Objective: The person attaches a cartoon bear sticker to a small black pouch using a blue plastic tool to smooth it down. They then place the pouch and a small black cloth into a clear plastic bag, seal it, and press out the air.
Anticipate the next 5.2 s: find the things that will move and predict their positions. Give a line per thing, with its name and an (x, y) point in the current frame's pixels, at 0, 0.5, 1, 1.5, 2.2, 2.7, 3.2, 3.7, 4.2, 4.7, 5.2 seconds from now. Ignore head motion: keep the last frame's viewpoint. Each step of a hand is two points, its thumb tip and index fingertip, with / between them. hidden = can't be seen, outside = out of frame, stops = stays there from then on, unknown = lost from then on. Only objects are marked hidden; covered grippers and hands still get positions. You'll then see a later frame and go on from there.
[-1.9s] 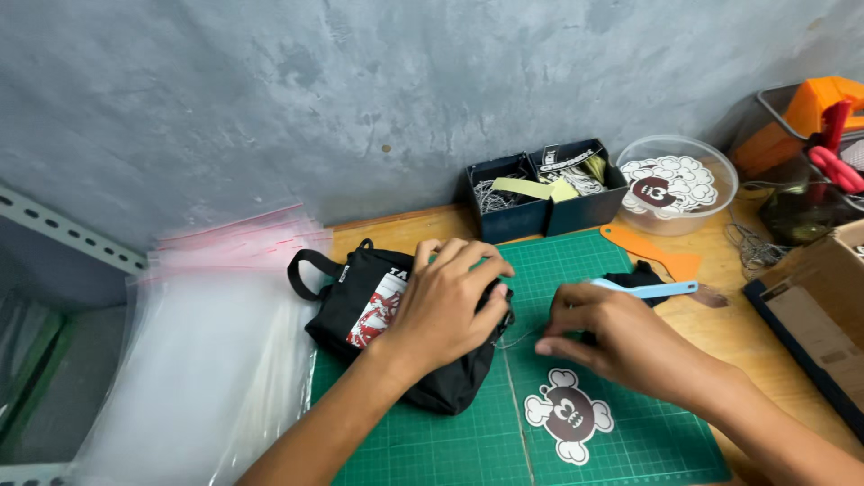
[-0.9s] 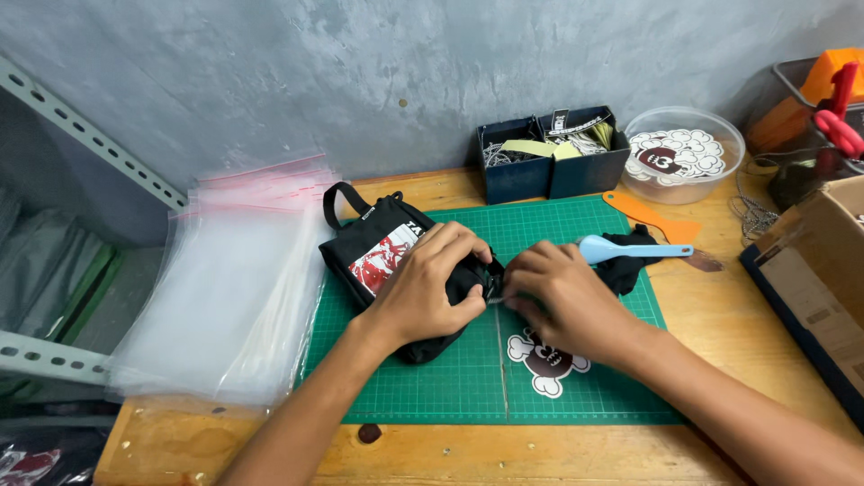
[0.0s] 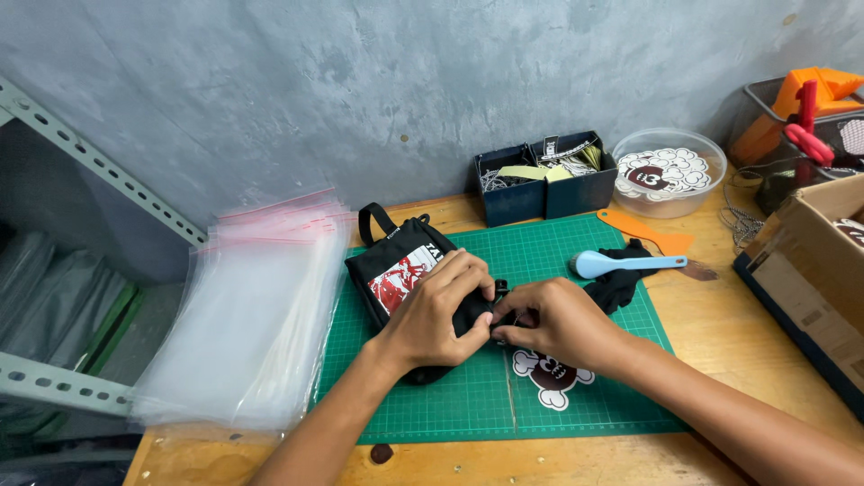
left hand: (491, 314)/(485, 299) (493, 341)/(489, 325) (510, 330)/(498, 320) (496, 327)/(492, 310) (494, 320)/(487, 315) (490, 315)/(489, 313) (492, 315)/(490, 313) (494, 314)/(490, 314) (493, 313)/(489, 312) (492, 296)/(494, 298) (488, 286)/(488, 286)
right hand: (499, 330)/(497, 323) (495, 323)/(512, 321) (506, 309)/(527, 306) (509, 315)/(518, 314) (506, 313)/(513, 313) (522, 290)/(509, 290) (514, 294)/(512, 291) (510, 298)/(512, 299) (505, 305)/(508, 310) (512, 298)/(509, 302) (538, 275)/(531, 273)

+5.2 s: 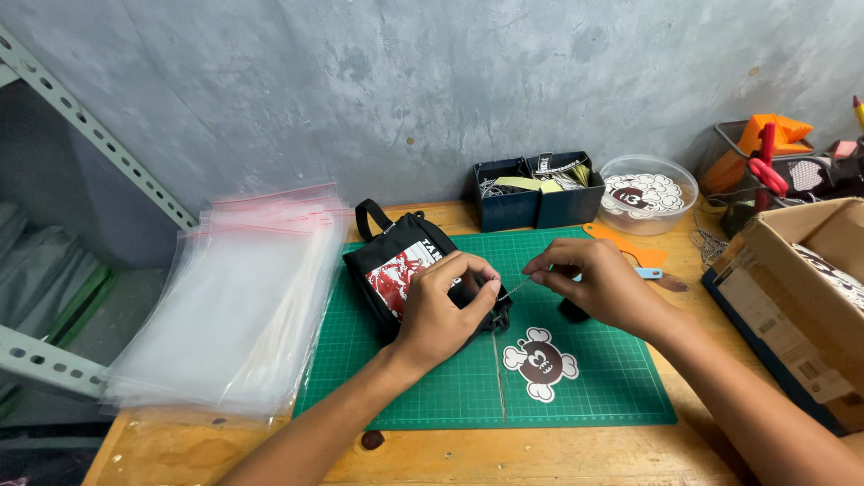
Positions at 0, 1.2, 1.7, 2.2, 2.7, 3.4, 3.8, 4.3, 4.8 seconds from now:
cartoon skull and crossbones tag: (540, 363) (540, 363) (540, 363) (540, 363) (549, 340) (536, 303) (531, 301) (532, 305) (535, 310)
left hand: (494, 282)/(494, 282) (510, 294)/(512, 281) (504, 288)/(513, 282) (505, 292)/(508, 290) (503, 288)/(504, 282) (507, 291)/(512, 284) (507, 294)/(514, 285) stops
right hand: (537, 276)/(530, 275) (529, 289)/(514, 281) (531, 283)/(515, 276) (520, 347)/(530, 314) (541, 335)/(541, 309) (527, 299)/(519, 285) (524, 296)/(521, 292) (526, 290)/(512, 281) (525, 294)/(515, 271)

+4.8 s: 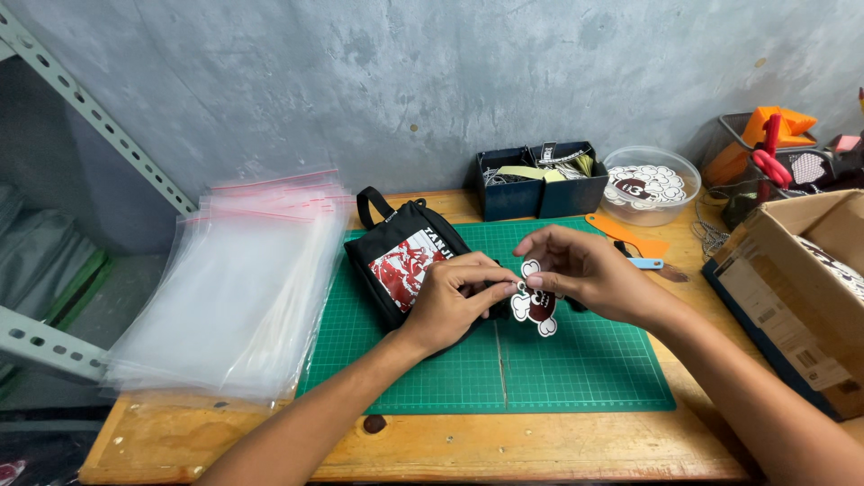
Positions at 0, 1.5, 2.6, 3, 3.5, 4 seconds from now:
cartoon skull and crossbones tag: (537, 300) (504, 318) stops
thin white tag string: (521, 281) (508, 277) (517, 272) (512, 270) (507, 269) (503, 284)
left hand: (514, 287)/(521, 277) (512, 285)/(516, 274) (512, 280)/(513, 287) (509, 279)/(510, 285) (511, 285)/(507, 257) (496, 292)/(490, 292)
right hand: (528, 284)/(518, 261) (515, 279)/(517, 275) (521, 268)/(505, 251) (517, 277)/(504, 266) (517, 267)/(515, 265) (508, 279)/(512, 278)

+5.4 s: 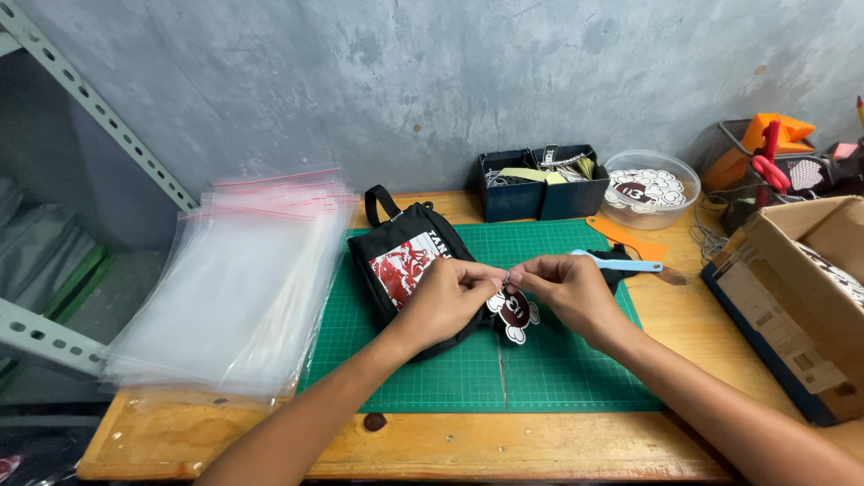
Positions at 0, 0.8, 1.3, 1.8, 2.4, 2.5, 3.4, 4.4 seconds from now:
black pouch with red and white print: (416, 275) (416, 275) (416, 275) (416, 275) (416, 275) (416, 275) (421, 273) (453, 280)
cartoon skull and crossbones tag: (513, 311) (516, 309) (520, 309) (508, 313) (505, 317) (506, 318) (509, 315) (489, 279)
left hand: (496, 288)/(508, 276) (497, 285)/(504, 281) (498, 286)/(498, 284) (492, 284)/(491, 286) (495, 279)/(493, 273) (495, 277)/(494, 270) (494, 281)/(498, 283) (393, 238)/(373, 262)
right hand: (513, 275)/(507, 277) (513, 282)/(509, 296) (513, 282)/(509, 297) (507, 285)/(504, 295) (498, 290)/(494, 292) (499, 286)/(495, 288) (515, 270)/(514, 260) (526, 277)/(521, 259)

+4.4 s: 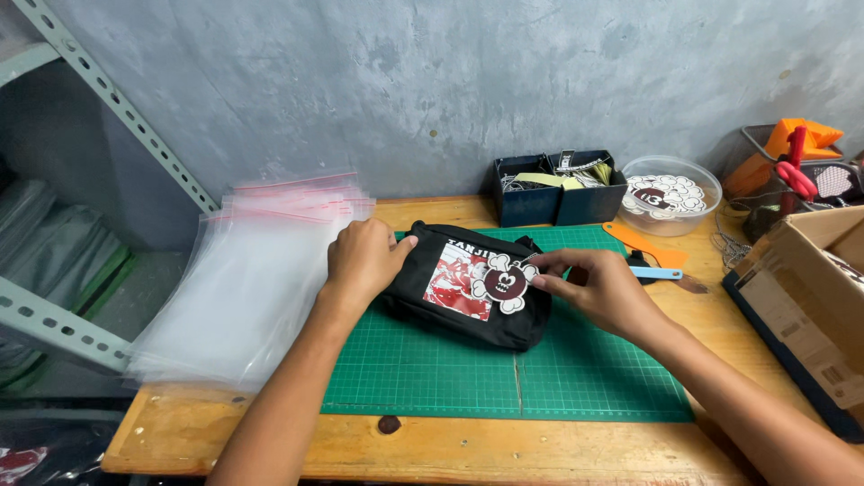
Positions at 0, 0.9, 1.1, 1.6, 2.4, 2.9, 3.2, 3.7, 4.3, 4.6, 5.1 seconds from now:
black pouch with red and white print: (466, 283) (465, 284) (467, 287) (471, 287) (475, 292) (471, 297) (467, 299) (465, 307) (468, 304) (475, 305) (467, 296)
cartoon skull and crossbones tag: (505, 282) (547, 241) stops
light blue plastic brush: (649, 273) (612, 237) (563, 235) (549, 274) (557, 238) (538, 301) (535, 273) (538, 289) (542, 263) (536, 261) (528, 291)
left hand: (407, 241)/(387, 265) (414, 243)/(412, 231) (412, 245)/(412, 236) (416, 229)/(419, 231) (457, 259)/(459, 243) (494, 241)/(487, 256) (487, 242)/(476, 263) (493, 253)/(479, 268) (492, 248)/(479, 267) (493, 243)/(486, 266) (437, 234)/(418, 267)
right hand: (540, 282)/(535, 264) (624, 248)/(620, 236) (570, 254)/(566, 228) (544, 288)/(528, 251) (570, 249)/(566, 236) (541, 304)/(537, 314) (541, 285)/(538, 283) (539, 298)/(536, 297) (542, 288)/(545, 283) (535, 276)/(534, 272) (534, 300)/(529, 298)

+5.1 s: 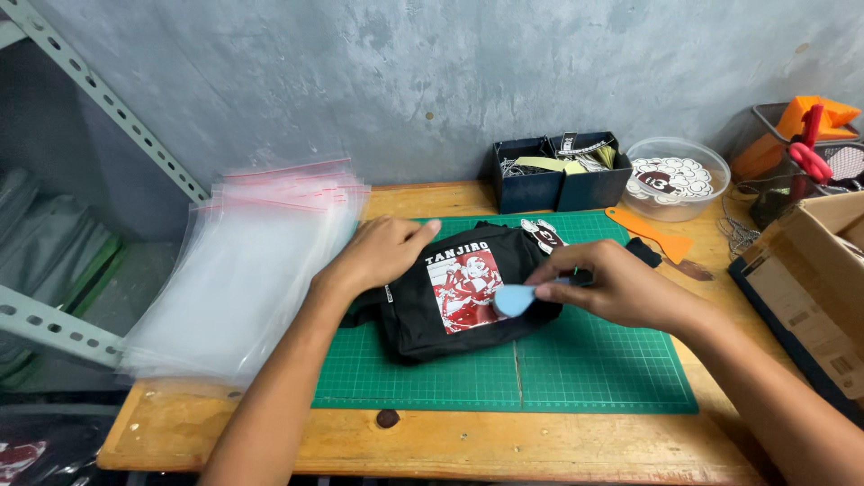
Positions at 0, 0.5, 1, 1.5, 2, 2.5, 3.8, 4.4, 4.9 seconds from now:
black pouch with red and white print: (466, 289) (469, 289) (466, 286) (468, 287) (471, 288) (449, 257) (467, 240) (498, 290) (505, 292)
light blue plastic brush: (532, 293) (430, 347) (441, 271) (483, 328) (555, 251) (519, 251) (577, 196) (537, 244) (523, 252)
left hand: (434, 226)/(415, 260) (426, 224)/(427, 237) (435, 217)/(439, 231) (426, 209)/(433, 228) (457, 356)/(437, 328) (440, 247)/(434, 266) (411, 223)/(420, 244) (468, 295)/(465, 293) (420, 320)/(427, 263)
right hand: (535, 294)/(530, 292) (443, 341)/(440, 349) (452, 271)/(444, 273) (496, 311)/(482, 323) (565, 250)/(560, 254) (530, 255)/(520, 246) (586, 189)/(576, 182) (551, 242)/(545, 246) (539, 255)/(531, 248)

